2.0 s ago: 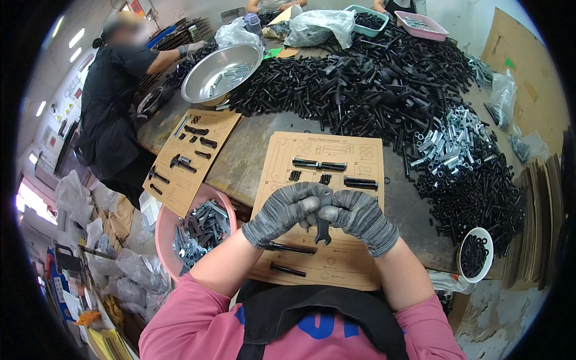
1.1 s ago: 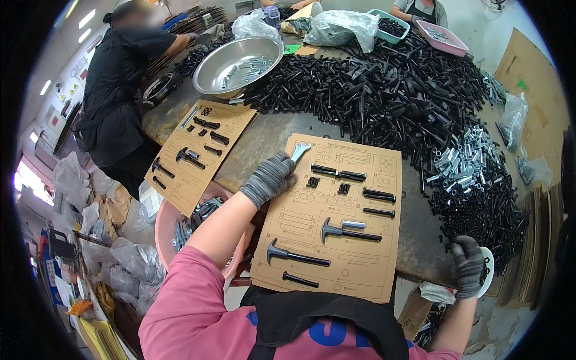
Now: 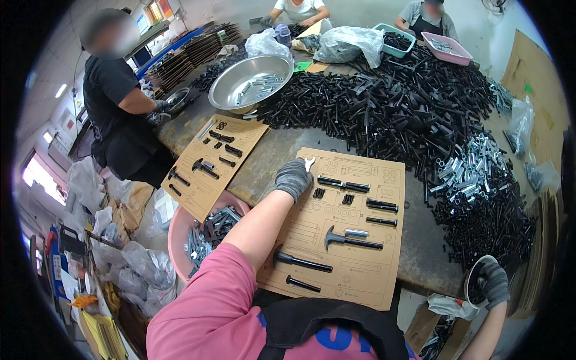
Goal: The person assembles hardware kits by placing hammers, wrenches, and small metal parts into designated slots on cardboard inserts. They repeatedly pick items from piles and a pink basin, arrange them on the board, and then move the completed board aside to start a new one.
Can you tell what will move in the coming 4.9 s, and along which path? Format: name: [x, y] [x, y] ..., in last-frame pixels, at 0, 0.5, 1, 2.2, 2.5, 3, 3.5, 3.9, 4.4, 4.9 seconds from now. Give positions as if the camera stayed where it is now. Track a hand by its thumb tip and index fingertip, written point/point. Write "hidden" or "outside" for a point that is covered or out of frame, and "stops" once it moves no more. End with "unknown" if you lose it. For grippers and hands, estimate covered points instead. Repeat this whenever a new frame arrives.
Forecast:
first bunch of dark washers: hidden hidden [361, 193] [333, 159] [330, 162] [332, 166] [332, 165] [331, 165] [330, 165] [326, 165]
left hand: [310, 175]/[304, 169] [303, 168]/[302, 168] [361, 205]/[362, 188] [331, 165]/[330, 157] [322, 165]/[327, 157] [329, 172]/[331, 164] [324, 168]/[328, 163] [324, 167]/[327, 164] [323, 169]/[323, 165] [318, 169]/[320, 163]
right hand: [481, 281]/[484, 273] [488, 276]/[490, 270] [368, 194]/[366, 194] [432, 209]/[432, 197] [487, 260]/[490, 253] [484, 280]/[487, 270] [488, 285]/[490, 277] [490, 288]/[494, 280] [480, 290]/[486, 281] [481, 282]/[485, 278]

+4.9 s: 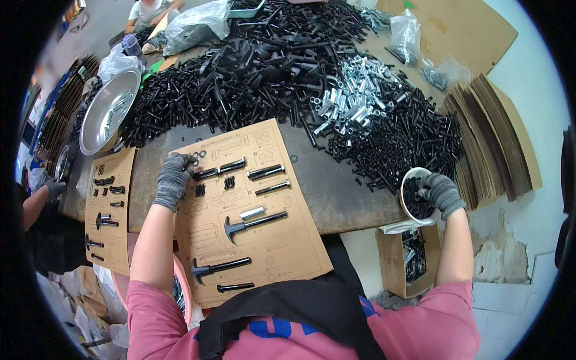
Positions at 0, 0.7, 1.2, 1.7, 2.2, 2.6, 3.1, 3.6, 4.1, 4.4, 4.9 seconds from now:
second bunch of dark washers: hidden hidden hidden [217, 166] [206, 141] [215, 143] [216, 154] [220, 192] [222, 200] [222, 199] [234, 195]
left hand: [191, 167]/[191, 160] [217, 176]/[221, 169] [236, 195]/[240, 185] [213, 163]/[215, 156] [196, 148]/[196, 141] [203, 156]/[201, 156] [198, 160]/[197, 154] [202, 167]/[203, 159] [206, 207]/[211, 197] [209, 215]/[215, 205] [221, 205]/[231, 193]
right hand: [420, 193]/[422, 187] [416, 195]/[418, 181] [420, 168]/[422, 162] [222, 157]/[219, 157] [205, 139]/[209, 136] [211, 142]/[218, 140] [216, 153]/[222, 151] [220, 191]/[225, 186] [235, 198]/[235, 191] [241, 198]/[234, 189] [257, 192]/[249, 190]

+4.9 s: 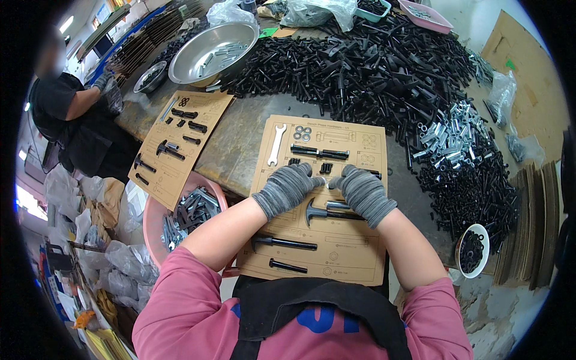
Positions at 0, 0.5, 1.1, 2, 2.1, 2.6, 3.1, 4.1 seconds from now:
silver open-end wrench: [276, 145] [276, 145] [276, 145] [276, 145] [276, 145] [276, 145] [266, 147] [155, 113]
silver metal sleeve: [337, 204] [337, 204] [337, 204] [337, 204] [337, 204] [337, 204] [332, 208] [170, 160]
first bunch of dark washers: [302, 133] [302, 133] [302, 133] [302, 133] [302, 133] [302, 133] [299, 135] [173, 105]
second bunch of dark washers: [324, 182] [317, 183] [320, 183] [320, 182] [319, 182] [319, 182] [314, 184] [165, 141]
printed cardboard kit board with hardware: [318, 195] [318, 195] [318, 195] [318, 195] [318, 195] [315, 197] [306, 201] [168, 157]
left hand: [306, 185]/[319, 179] [284, 187]/[297, 181] [293, 181]/[307, 173] [287, 186]/[302, 177] [278, 184]/[289, 172] [247, 272]/[237, 246] [236, 257]/[238, 252] [115, 184]/[119, 182]
right hand: [345, 188]/[337, 183] [351, 187]/[338, 180] [390, 175]/[383, 166] [400, 182]/[396, 173] [396, 171]/[391, 162] [382, 133]/[383, 125] [384, 134]/[384, 126] [224, 104]/[234, 95]

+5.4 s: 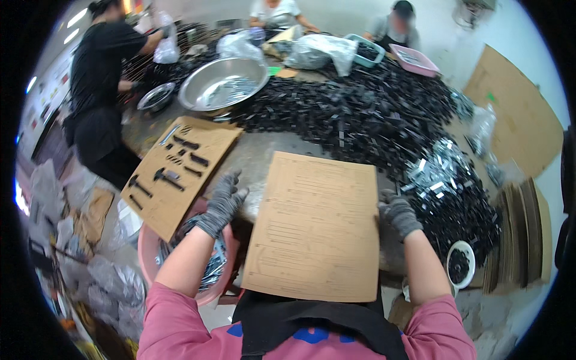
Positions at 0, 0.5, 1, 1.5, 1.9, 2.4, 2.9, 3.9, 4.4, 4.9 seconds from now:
bundle of printed cardboard sheets: hidden hidden hidden hidden [542, 230] [542, 230] [545, 227] [547, 231] [545, 221] [451, 139]
left hand: [244, 191]/[237, 172] [300, 201]/[294, 177] [334, 204]/[332, 185] [331, 204]/[329, 186] [321, 200]/[322, 183] [323, 198]/[323, 182] unknown
right hand: [380, 204]/[384, 192] [385, 198]/[388, 185] [410, 136]/[416, 128] [435, 147]/[445, 134] [535, 261]/[552, 258] [531, 275]/[548, 271] [537, 268]/[550, 263] unknown

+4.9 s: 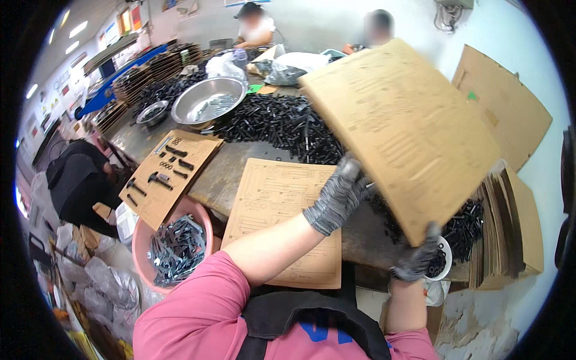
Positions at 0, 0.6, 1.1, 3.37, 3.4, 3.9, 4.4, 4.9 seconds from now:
bundle of printed cardboard sheets: [403, 130] [281, 117] [317, 141] [287, 219] stops
black hammer-shaped T-bolt: hidden hidden hidden hidden hidden [360, 184] [313, 205] [306, 229]
black hammer-shaped T-bolt: hidden hidden hidden hidden hidden [364, 180] [330, 203] [371, 219]
left hand: [353, 160]/[365, 149] [219, 179]/[218, 150] [246, 217]/[234, 182] [300, 199]/[296, 181] [301, 199]/[297, 181] [300, 197]/[301, 182] [317, 187]/[326, 180] [300, 230]/[307, 222]
right hand: [435, 224]/[428, 205] [370, 174]/[397, 153] [349, 202]/[358, 186] [377, 144]/[380, 136] [379, 145]/[381, 138] [343, 191]/[346, 183] [316, 210]/[318, 202] [355, 224]/[357, 213]

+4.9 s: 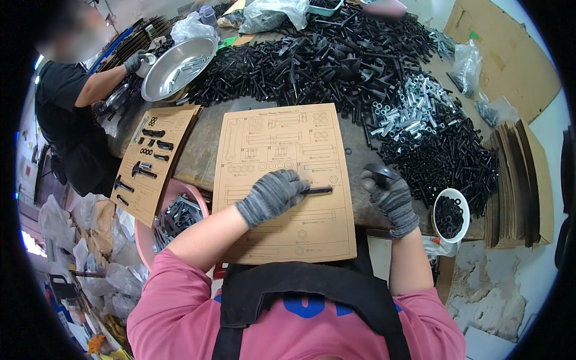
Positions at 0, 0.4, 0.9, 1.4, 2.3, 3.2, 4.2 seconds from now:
black hammer-shaped T-bolt: [308, 191] [301, 193] [292, 192] stops
black hammer-shaped T-bolt: [382, 176] [357, 179] [257, 214] [248, 226] stops
left hand: [301, 196]/[307, 185] [295, 195]/[300, 180] [239, 218]/[239, 191] [232, 243]/[231, 216] [226, 210]/[222, 186] [271, 159]/[264, 138] [261, 161]/[258, 140]
right hand: [364, 183]/[364, 170] [344, 188]/[343, 174] [291, 221]/[289, 207] [287, 232]/[286, 221] [386, 127]/[398, 122] [304, 174]/[306, 163] [472, 174]/[477, 169]

